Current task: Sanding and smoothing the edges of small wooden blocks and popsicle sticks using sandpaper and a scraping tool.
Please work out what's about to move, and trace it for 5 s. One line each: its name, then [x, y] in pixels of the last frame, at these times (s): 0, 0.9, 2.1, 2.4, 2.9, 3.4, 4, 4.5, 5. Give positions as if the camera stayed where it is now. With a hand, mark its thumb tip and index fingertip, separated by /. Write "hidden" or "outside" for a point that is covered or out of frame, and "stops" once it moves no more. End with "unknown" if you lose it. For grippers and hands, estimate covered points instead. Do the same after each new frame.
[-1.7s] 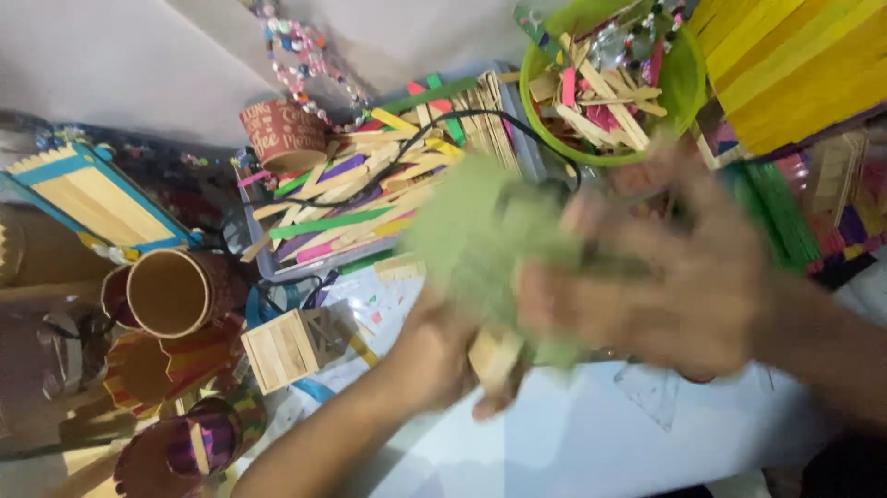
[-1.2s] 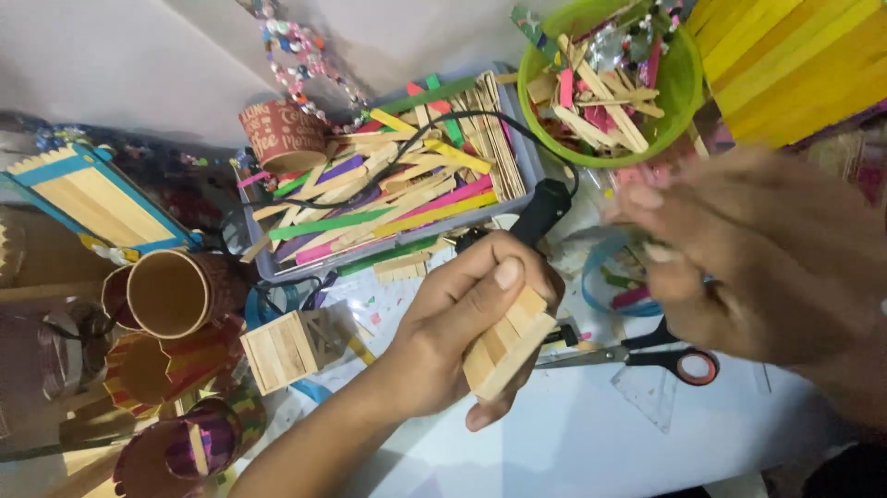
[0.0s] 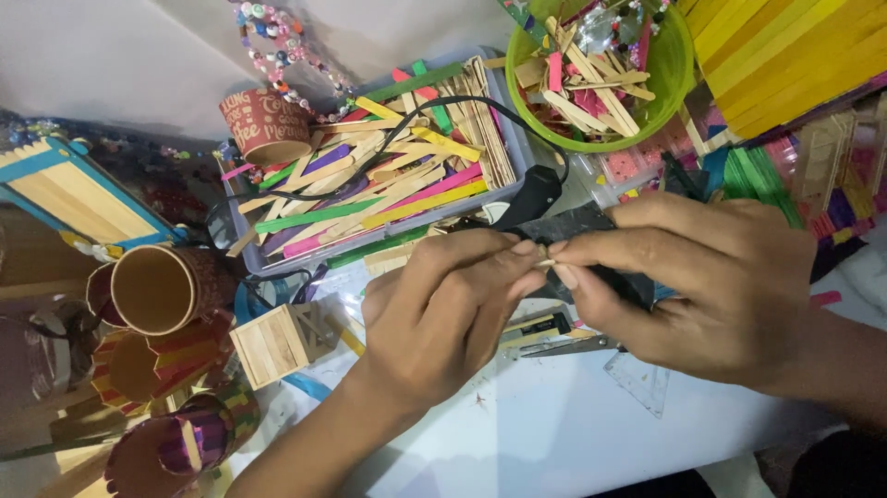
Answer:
green-backed black sandpaper: [589, 253] [527, 271] [571, 214] [491, 243] [517, 183] [595, 226] [593, 234] [578, 245] [560, 262]
flat square popsicle-stick block: [541, 266] [510, 344] [508, 350] [492, 359] [506, 346] [530, 297] [514, 272] [554, 312] [552, 310]
left hand: [530, 274]/[521, 249] [492, 275]/[517, 269] [512, 275]/[539, 295] [505, 304]/[544, 285] [507, 308]/[529, 280] [520, 274]/[520, 256] [536, 282]/[514, 268] [532, 325]/[514, 311] [523, 321]/[534, 325]
right hand: [567, 265]/[567, 245] [603, 315]/[557, 281] [680, 312]/[643, 183] [568, 334]/[523, 314] [582, 265]/[533, 245] [612, 271]/[579, 250] [566, 281]/[565, 262] [547, 359]/[569, 275] [577, 328]/[595, 296]

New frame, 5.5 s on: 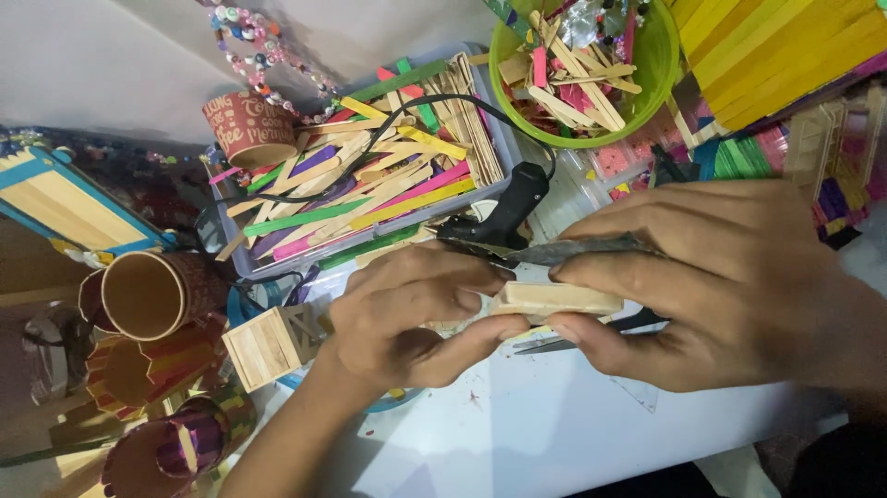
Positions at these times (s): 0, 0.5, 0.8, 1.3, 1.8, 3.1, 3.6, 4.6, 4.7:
green-backed black sandpaper: [561, 252] [583, 221] [581, 213] [519, 216] [499, 200] [583, 400] stops
flat square popsicle-stick block: [557, 300] [555, 302] [578, 318] [542, 300] [506, 316] [425, 307] [402, 299] [438, 306] [441, 309]
yellow and black utility knife: [482, 342] [482, 342] [482, 342] [482, 342] [482, 342] [554, 336] [491, 367] [611, 128] [622, 151]
left hand: [523, 324]/[473, 303] [537, 373]/[491, 257] [545, 376]/[528, 263] [549, 362]/[513, 241] [547, 352]/[509, 239] [421, 343]/[448, 284] [413, 317]/[404, 261] [419, 330]/[448, 282] [407, 318]/[459, 289]
right hand: [553, 333]/[565, 272] [572, 295]/[567, 252] [582, 266]/[579, 253] [541, 341]/[534, 227] [545, 339]/[523, 221] [616, 319]/[575, 327] [528, 328]/[487, 317] [617, 122]/[609, 59] [620, 137]/[622, 98]

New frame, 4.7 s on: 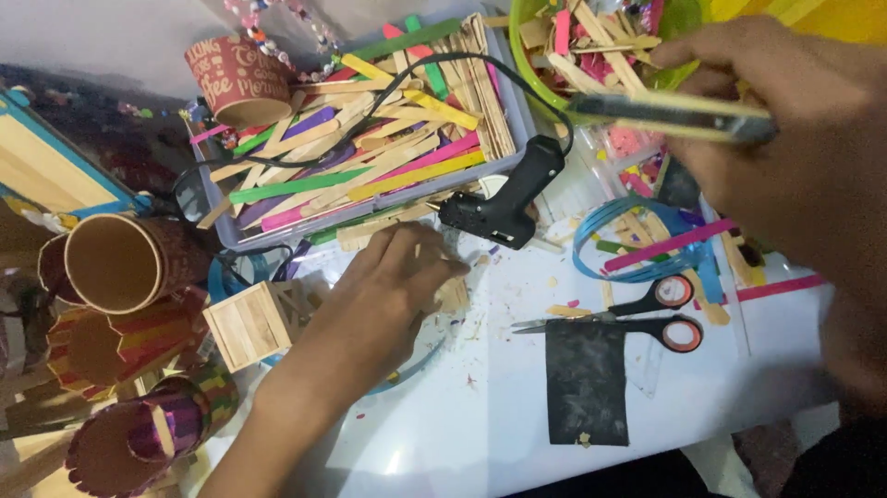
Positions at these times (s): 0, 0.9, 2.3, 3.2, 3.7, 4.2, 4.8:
flat square popsicle-stick block: [442, 290] [420, 302] [411, 289] [434, 289] [443, 285] [468, 276] [462, 275]
yellow and black utility knife: [668, 118] [464, 339] [461, 325] [540, 273] [554, 289] [574, 294] [560, 291]
small bunch of cut stick pieces: [457, 292] [444, 292] [462, 290] [475, 280] [475, 280] hidden hidden
left hand: [405, 300]/[462, 270] [430, 337]/[403, 301] [431, 306]/[399, 260] [449, 320]/[417, 270] [406, 316]/[448, 251] [465, 305]/[461, 251] [447, 286]/[455, 257]
right hand: [648, 111]/[654, 68] [497, 339]/[480, 305] [491, 335]/[461, 261] [564, 309]/[524, 254] [591, 321]/[536, 276] [612, 315]/[572, 285] [596, 304]/[559, 283]

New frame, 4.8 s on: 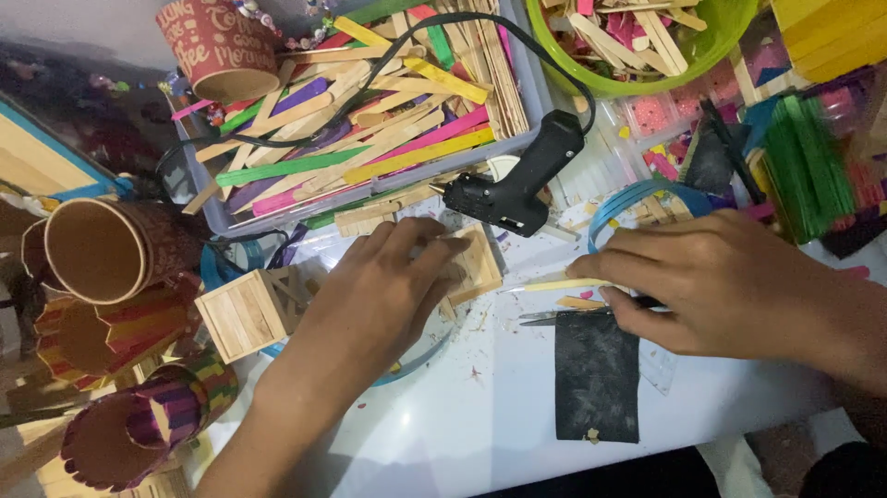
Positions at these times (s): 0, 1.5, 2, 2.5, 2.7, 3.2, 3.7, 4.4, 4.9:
flat square popsicle-stick block: [468, 264] [463, 281] [465, 284] [466, 279] [461, 274] [464, 279] [470, 299] [452, 270] [453, 270]
yellow and black utility knife: [575, 285] [602, 263] [603, 278] [605, 271] [606, 269] [607, 261] [607, 263] [606, 262] [594, 272]
left hand: [452, 276]/[461, 244] [430, 302]/[457, 255] [404, 328]/[418, 300] [434, 319]/[439, 328] [454, 309]/[439, 325] [450, 303]/[463, 257] [471, 346]/[482, 266] [461, 307]/[435, 242] [435, 285]/[439, 252]
right hand: [613, 297]/[574, 273] [634, 284]/[597, 256] [618, 304]/[611, 273] [624, 302]/[616, 264] [624, 299]/[617, 259] [624, 291]/[619, 257] [625, 292]/[620, 260] [622, 291]/[619, 261] [619, 294]/[596, 265]

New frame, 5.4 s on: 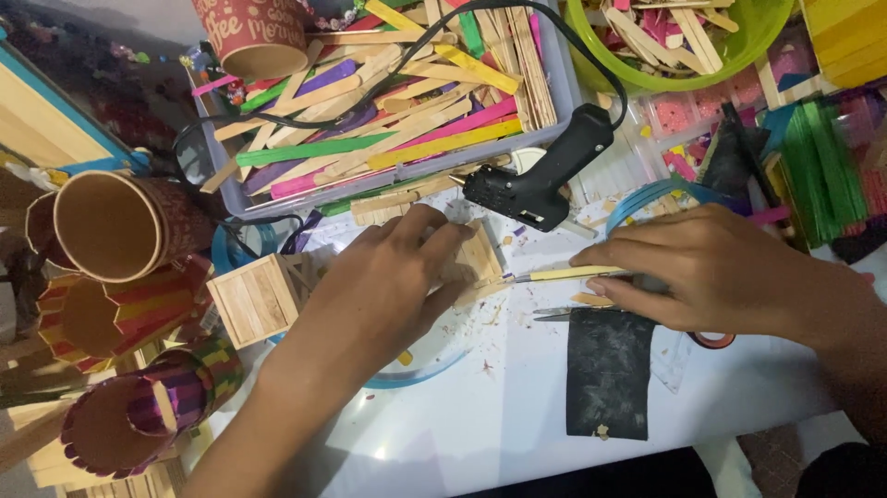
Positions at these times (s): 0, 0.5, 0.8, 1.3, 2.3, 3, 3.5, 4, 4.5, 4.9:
flat square popsicle-stick block: [473, 257] [475, 255] [474, 255] [475, 253] [470, 249] [475, 248] [471, 246] [467, 247] [451, 246] [455, 249]
yellow and black utility knife: [582, 273] [583, 270] [581, 267] [579, 279] [530, 295] [531, 296] [530, 296] [529, 292] [513, 294] [504, 298]
short cut wooden stick: [482, 292] [482, 292] [482, 292] [482, 292] [500, 264] stops
left hand: [458, 281]/[465, 231] [455, 274]/[470, 232] [451, 264]/[474, 232] [409, 270]/[475, 235] [452, 274]/[449, 228] [462, 277]/[465, 225] [448, 277]/[459, 222] [444, 278]/[460, 223] [421, 276]/[435, 225] [430, 278]/[442, 229]
right hand: [603, 294]/[577, 262] [604, 288]/[581, 257] [610, 286]/[583, 258] [603, 300]/[572, 269] [560, 293]/[523, 255] [562, 293]/[522, 256] [560, 294]/[522, 258] [557, 291]/[514, 245] [504, 313]/[518, 242] [511, 303]/[504, 251]

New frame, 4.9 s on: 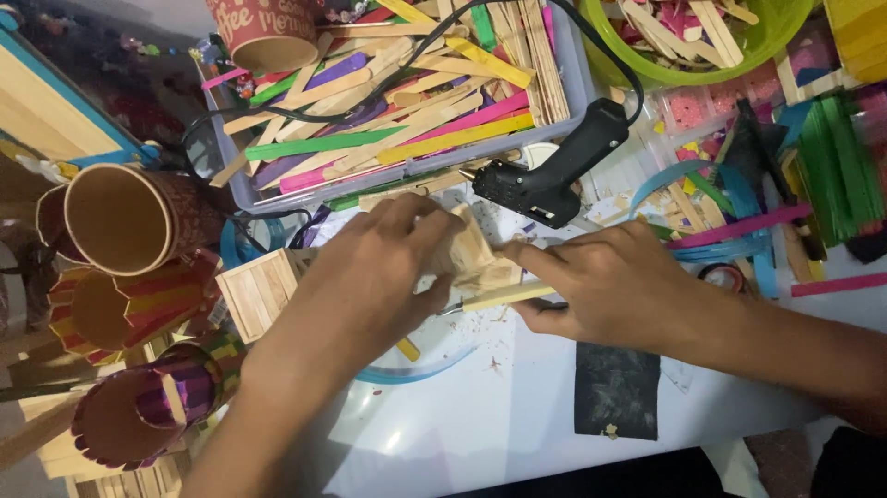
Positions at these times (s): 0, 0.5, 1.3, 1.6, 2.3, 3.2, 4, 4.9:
flat square popsicle-stick block: [464, 245] [482, 252] stops
yellow and black utility knife: [513, 295] [547, 315] [554, 275] [560, 270] [520, 278] stops
left hand: [439, 274]/[451, 225] [462, 287]/[469, 236] [466, 275]/[471, 235] [464, 272]/[476, 232] [461, 270]/[479, 235] [442, 253]/[466, 234] [435, 252]/[465, 238] [440, 259]/[466, 236]
right hand: [519, 300]/[513, 248] [569, 318]/[543, 270] [587, 281]/[560, 254] [596, 283]/[560, 249] [586, 268]/[529, 267] [571, 288]/[534, 273] [593, 284]/[527, 270] [588, 281]/[533, 268]

